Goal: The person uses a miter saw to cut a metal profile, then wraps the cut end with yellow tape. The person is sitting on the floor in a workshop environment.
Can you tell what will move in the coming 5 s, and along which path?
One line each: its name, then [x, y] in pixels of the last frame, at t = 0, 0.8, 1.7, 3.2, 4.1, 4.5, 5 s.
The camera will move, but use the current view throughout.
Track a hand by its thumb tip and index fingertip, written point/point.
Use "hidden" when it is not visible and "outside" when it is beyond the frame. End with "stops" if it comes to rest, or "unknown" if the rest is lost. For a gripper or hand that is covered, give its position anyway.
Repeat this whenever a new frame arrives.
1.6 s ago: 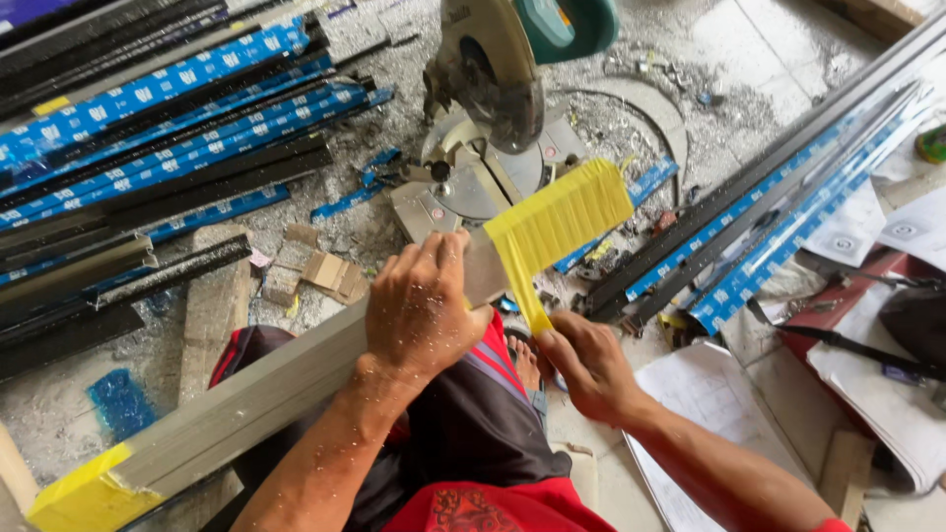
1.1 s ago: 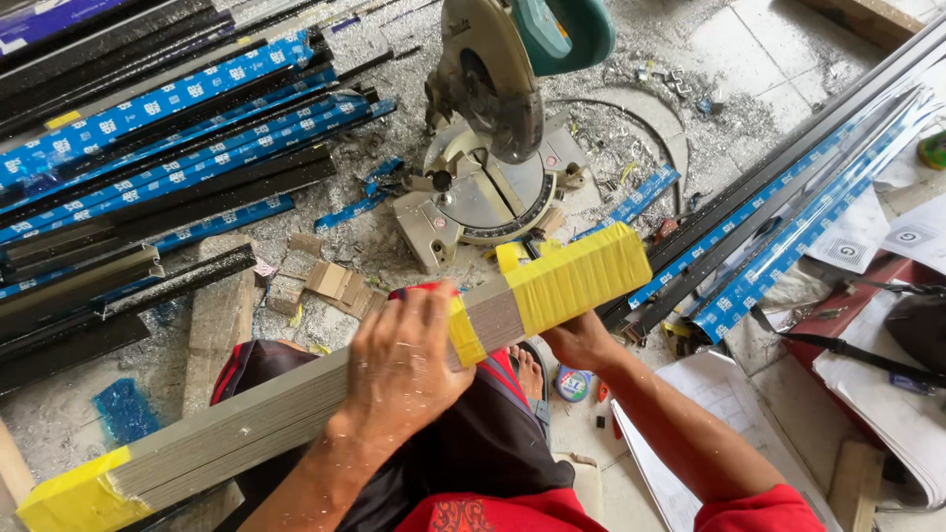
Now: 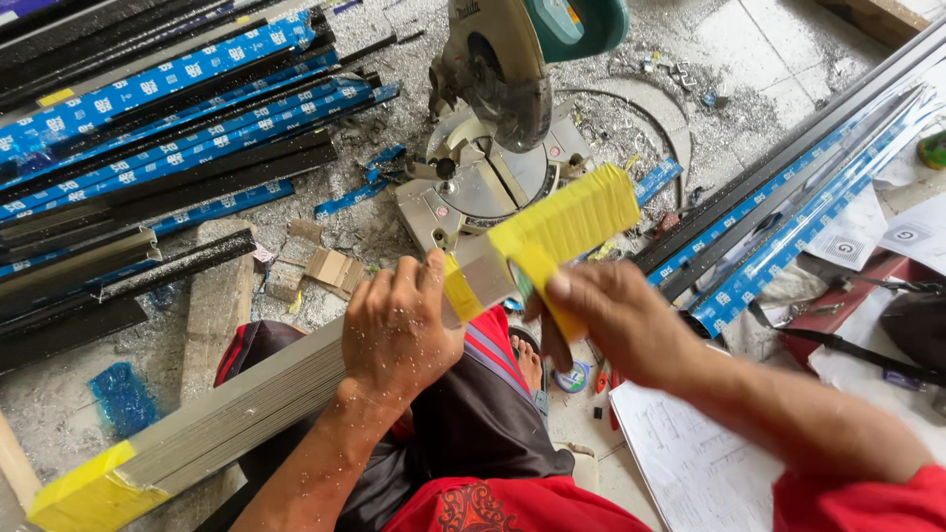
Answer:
bundle of grey metal profiles with yellow-taped ends: [337, 361] [352, 390] [366, 363] [373, 392] [371, 366] [366, 399] [336, 372]
roll of yellow tape: [544, 293] [500, 255] hidden [491, 285] [514, 353] [481, 279] [518, 357]
left hand: [452, 318]/[435, 260] [477, 370]/[469, 312] [472, 352]/[456, 287] [483, 383]/[470, 340] [477, 350]/[456, 303] [482, 385]/[465, 349] [444, 327]/[441, 289]
right hand: [549, 284]/[544, 360] [555, 249]/[486, 257] [527, 347]/[514, 355] [547, 293]/[477, 295] [513, 376]/[495, 366] [548, 285]/[469, 285] [524, 369]/[505, 394]

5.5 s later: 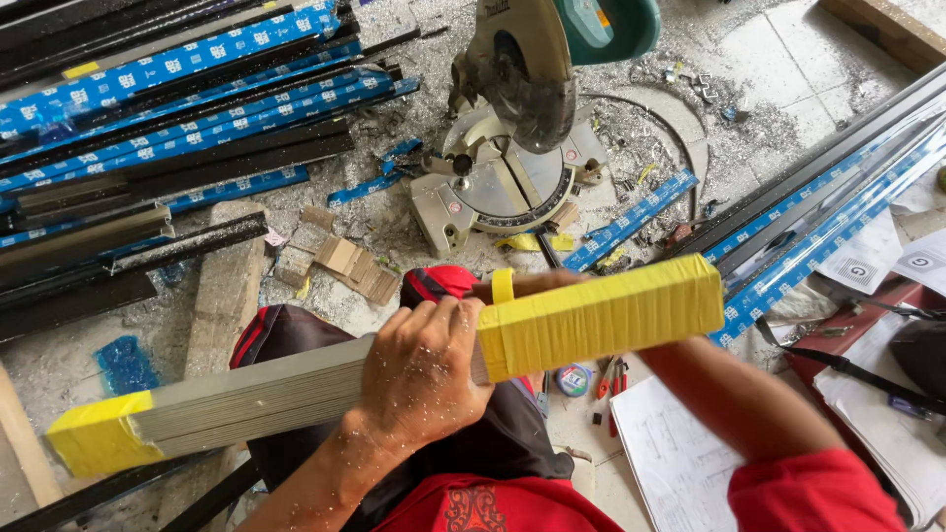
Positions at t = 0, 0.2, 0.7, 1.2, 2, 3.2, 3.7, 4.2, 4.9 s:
bundle of grey metal profiles with yellow-taped ends: [384, 374] [379, 388] [350, 378] [383, 367] [347, 382] [332, 382] [358, 383] [343, 388] [359, 382]
roll of yellow tape: [503, 288] [501, 291] [523, 314] [540, 387] [542, 314] [564, 305] [553, 290] [542, 275] [546, 287]
left hand: [495, 372]/[477, 320] [487, 392]/[483, 347] [490, 356]/[482, 287] [491, 362]/[489, 289] [486, 365]/[479, 302] [464, 360]/[499, 292] [489, 372]/[514, 304] [464, 366]/[505, 308] [473, 378]/[506, 310]
right hand: [552, 348]/[501, 325] [555, 301]/[485, 302] [528, 298]/[499, 350] [542, 404]/[543, 427] [546, 328]/[513, 369] [570, 303]/[561, 377] [572, 361]/[563, 361] [575, 250]/[521, 283] [597, 345]/[549, 318]

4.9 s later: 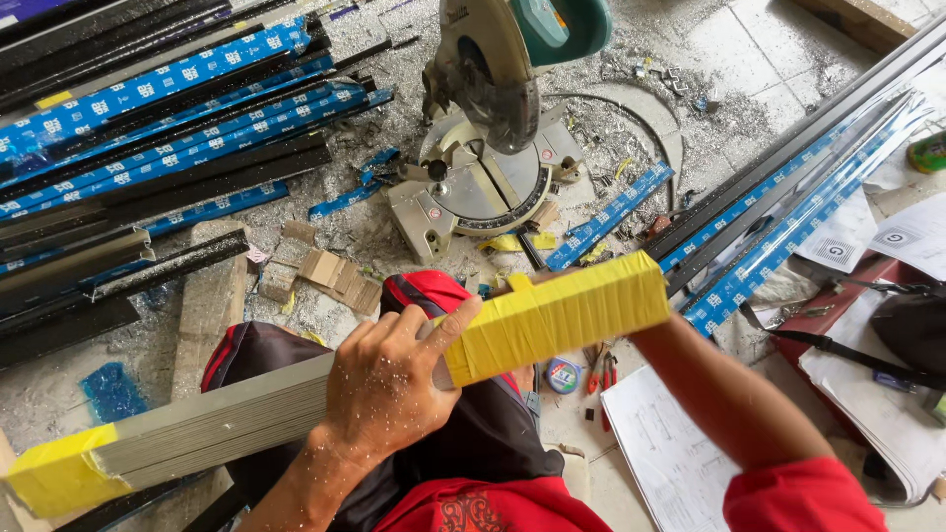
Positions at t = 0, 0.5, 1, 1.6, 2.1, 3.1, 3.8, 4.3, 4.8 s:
bundle of grey metal profiles with yellow-taped ends: [337, 389] [309, 395] [315, 390] [298, 395] [300, 395] [303, 396] [321, 394] [312, 415] [286, 414]
roll of yellow tape: [520, 284] [537, 260] [546, 269] [557, 280] hidden hidden [546, 256] [538, 271] [538, 258]
left hand: [452, 378]/[479, 308] [434, 364]/[465, 297] [445, 372]/[466, 302] [429, 355]/[455, 296] [426, 374]/[451, 299] [421, 369]/[425, 293] [551, 310]/[516, 301] [514, 369]/[510, 303] [504, 354]/[499, 289]
right hand: [572, 337]/[526, 314] [551, 253]/[535, 315] [553, 358]/[537, 357] [575, 287]/[529, 318] [537, 326]/[540, 349] [563, 322]/[545, 326] [555, 320]/[529, 308] [544, 340]/[510, 293] [599, 248]/[526, 259]

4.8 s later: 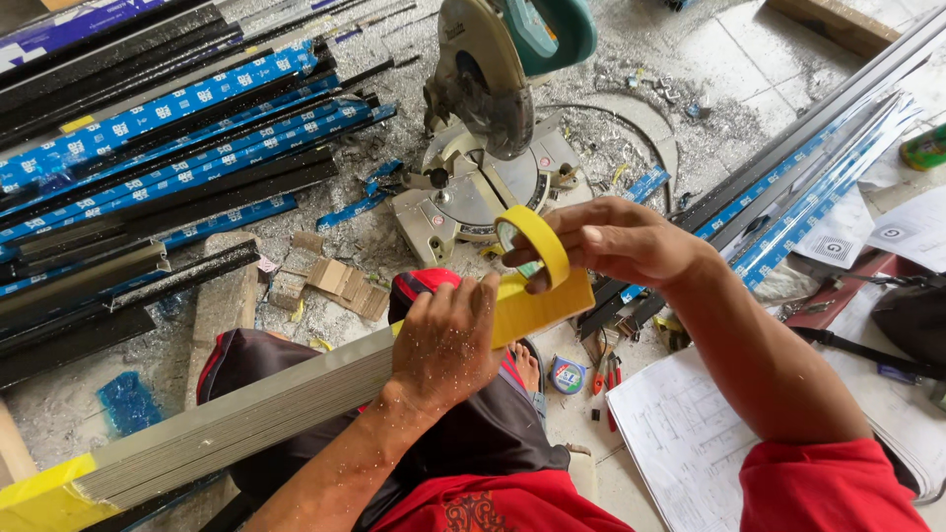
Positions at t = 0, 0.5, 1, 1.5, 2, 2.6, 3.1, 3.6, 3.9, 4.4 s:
bundle of grey metal profiles with yellow-taped ends: [296, 402] [312, 380] [300, 402] [300, 383] [319, 392] [304, 378] [315, 393] [304, 381] [313, 392] [296, 393]
roll of yellow tape: [531, 245] [572, 343] [542, 236] [588, 315] [550, 230] [597, 308] [559, 219] [600, 330] [589, 302] [566, 244]
left hand: [504, 345]/[496, 280] [484, 317]/[488, 241] [504, 353]/[512, 278] [478, 311]/[469, 237] [497, 350]/[497, 266] [473, 309]/[467, 235] [496, 350]/[504, 268] [479, 311]/[467, 233] [488, 346]/[492, 262] [479, 321]/[475, 247]
right hand: [586, 232]/[519, 248] [569, 355]/[555, 380] [572, 218]/[512, 241] [612, 325]/[589, 340] [567, 281]/[528, 242] [611, 328]/[589, 363] [590, 240]/[531, 225] [610, 348]/[590, 363] [557, 301]/[546, 292] [588, 270]/[566, 303]

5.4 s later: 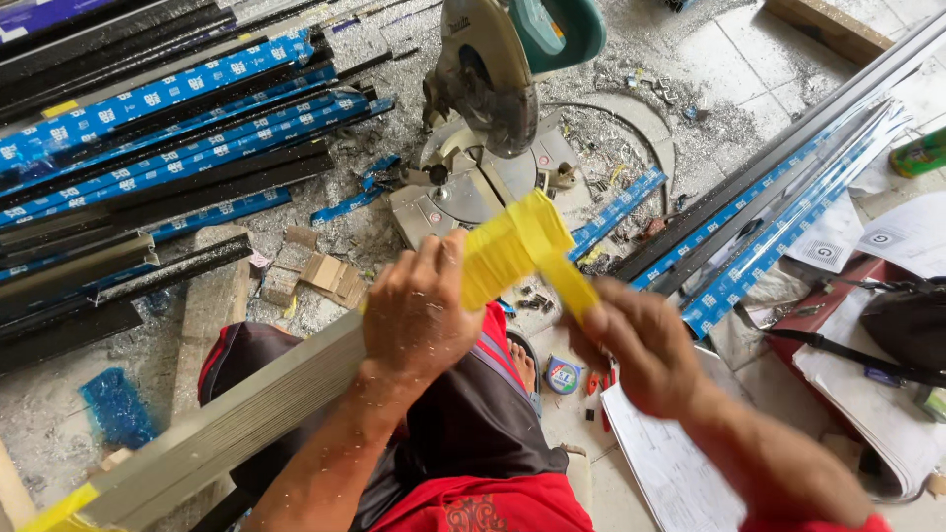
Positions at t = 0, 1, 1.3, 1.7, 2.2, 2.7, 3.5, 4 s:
bundle of grey metal profiles with yellow-taped ends: [307, 384] [307, 384] [322, 389] [314, 400] [316, 384] [315, 402] [277, 427] [303, 390]
roll of yellow tape: [572, 293] [567, 323] [539, 281] [496, 218] [550, 350] [489, 251] [511, 280] [520, 331]
left hand: [471, 306]/[456, 241] [470, 309]/[458, 247] [495, 342]/[488, 274] [496, 333]/[492, 272] [486, 320]/[476, 260] [505, 365]/[466, 287] [449, 375]/[435, 304] [426, 366]/[406, 288]
right hand: [588, 323]/[561, 355] [588, 339]/[571, 369] [543, 336]/[530, 341] [515, 213]/[459, 230] [555, 365]/[543, 390] [523, 290]/[511, 289] [525, 270]/[504, 297] [526, 372]/[515, 378]

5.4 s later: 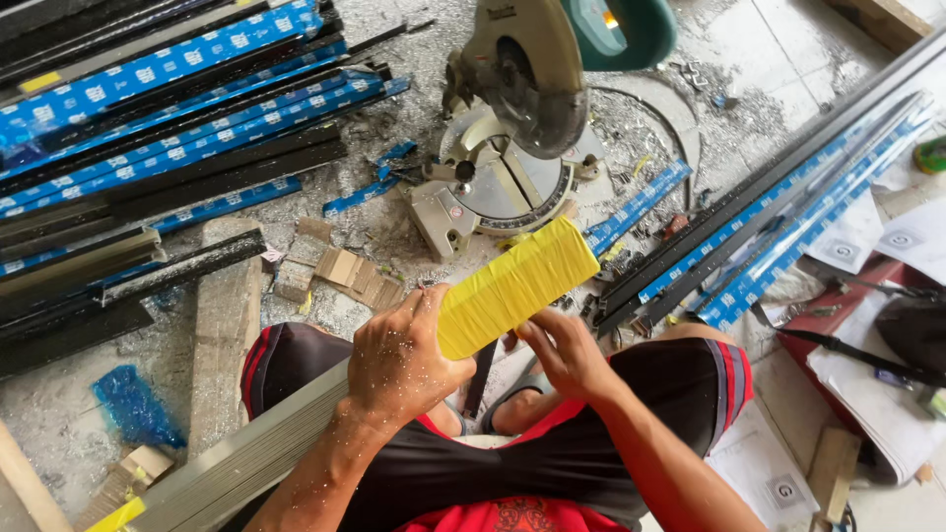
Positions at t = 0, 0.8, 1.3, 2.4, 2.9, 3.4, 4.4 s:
bundle of grey metal profiles with yellow-taped ends: [347, 396] [334, 403] [336, 378] [292, 438] [336, 399] [344, 413] [359, 411]
roll of yellow tape: hidden [452, 249] [517, 323] [458, 277] [443, 279] [425, 281] [438, 304]
left hand: [481, 357]/[446, 294] [483, 354]/[451, 302] [464, 325]/[425, 277] [423, 372]/[405, 306] [428, 374]/[408, 305] [442, 397]/[428, 325] [455, 408]/[439, 346]
right hand: [517, 328]/[517, 333] [504, 216]/[453, 240] [525, 345]/[524, 372] [479, 271]/[458, 286] [490, 339]/[485, 348] [465, 271]/[420, 297] [479, 308]/[423, 319]

